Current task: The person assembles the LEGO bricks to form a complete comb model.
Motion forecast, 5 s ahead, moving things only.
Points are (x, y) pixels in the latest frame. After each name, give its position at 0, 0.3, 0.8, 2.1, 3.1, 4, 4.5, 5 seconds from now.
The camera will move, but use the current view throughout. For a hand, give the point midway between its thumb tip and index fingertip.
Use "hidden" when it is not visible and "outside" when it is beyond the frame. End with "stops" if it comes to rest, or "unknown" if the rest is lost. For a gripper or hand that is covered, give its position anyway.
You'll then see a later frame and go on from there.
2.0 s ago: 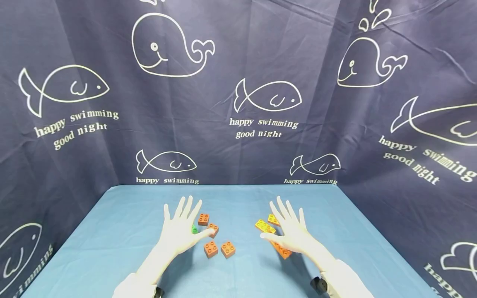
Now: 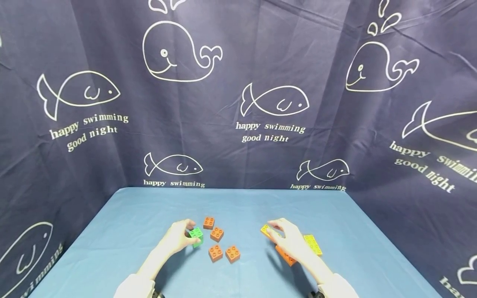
green square brick: (196, 237) (197, 236) (200, 235) (208, 244) (217, 256) (220, 259) (226, 261) (231, 263)
orange-brown square brick: (233, 254) (233, 254) (233, 254) (233, 254) (233, 254) (236, 254) (244, 253) (250, 252)
left hand: (202, 235) (200, 240) (204, 238) (214, 247) (224, 259) (226, 262) (229, 264) (234, 266)
right hand: (272, 228) (270, 230) (265, 232) (243, 247) (238, 252) (240, 256) (248, 255) (252, 254)

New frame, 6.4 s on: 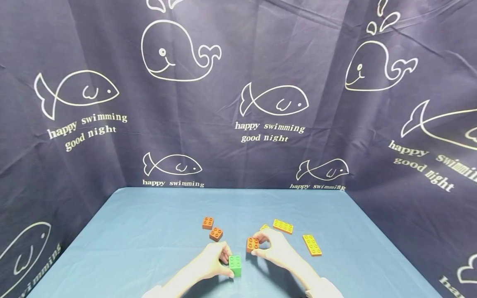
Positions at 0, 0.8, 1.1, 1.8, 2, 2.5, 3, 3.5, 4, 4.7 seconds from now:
orange-brown square brick: (253, 245) (245, 247) (242, 249) (237, 255) (236, 257) stops
right hand: (256, 247) (248, 249) (246, 252) (241, 258) (240, 259) stops

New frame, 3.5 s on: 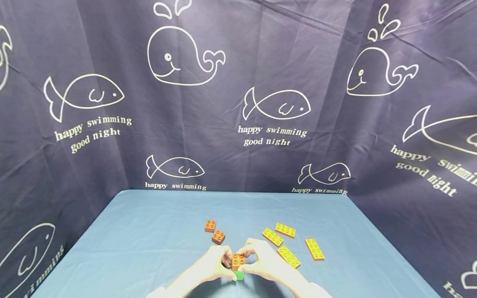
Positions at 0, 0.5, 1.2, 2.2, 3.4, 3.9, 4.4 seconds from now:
right hand: (241, 266) (241, 267) (242, 265) (244, 264) (260, 246) (269, 244) (277, 243)

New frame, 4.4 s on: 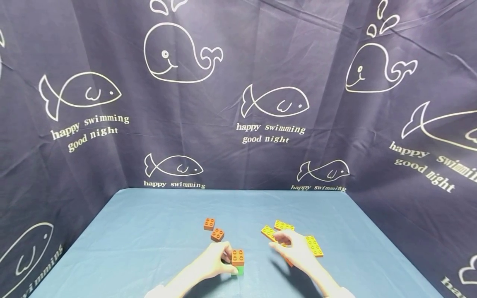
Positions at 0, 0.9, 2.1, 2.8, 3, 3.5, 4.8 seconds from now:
yellow flat rectangular plate: (287, 257) (287, 257) (288, 254) (288, 254) (287, 254) (286, 249) (279, 238)
right hand: (276, 241) (287, 244) (291, 258) (292, 258) (293, 258) (291, 253) (283, 239)

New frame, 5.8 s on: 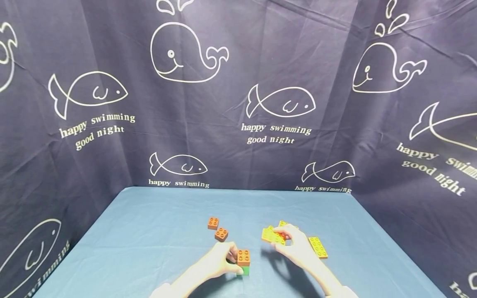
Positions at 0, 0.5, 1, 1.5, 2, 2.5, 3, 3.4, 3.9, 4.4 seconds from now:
yellow flat rectangular plate: (274, 238) (270, 237) (265, 239) (262, 240) (258, 243) (255, 246) (252, 250) (251, 253) stops
right hand: (277, 239) (273, 240) (268, 239) (264, 242) (260, 244) (257, 248) (254, 252) (252, 255) stops

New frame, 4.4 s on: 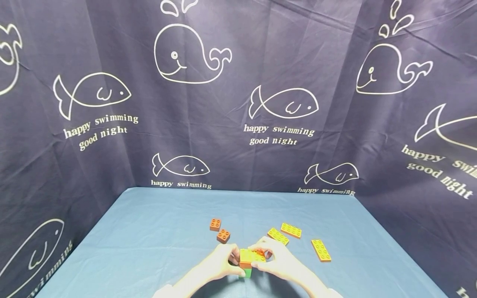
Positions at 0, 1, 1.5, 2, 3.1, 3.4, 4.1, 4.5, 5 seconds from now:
left hand: (246, 270) (246, 270) (246, 270) (246, 270) (246, 270) (246, 270) (245, 267) (238, 249) (229, 246)

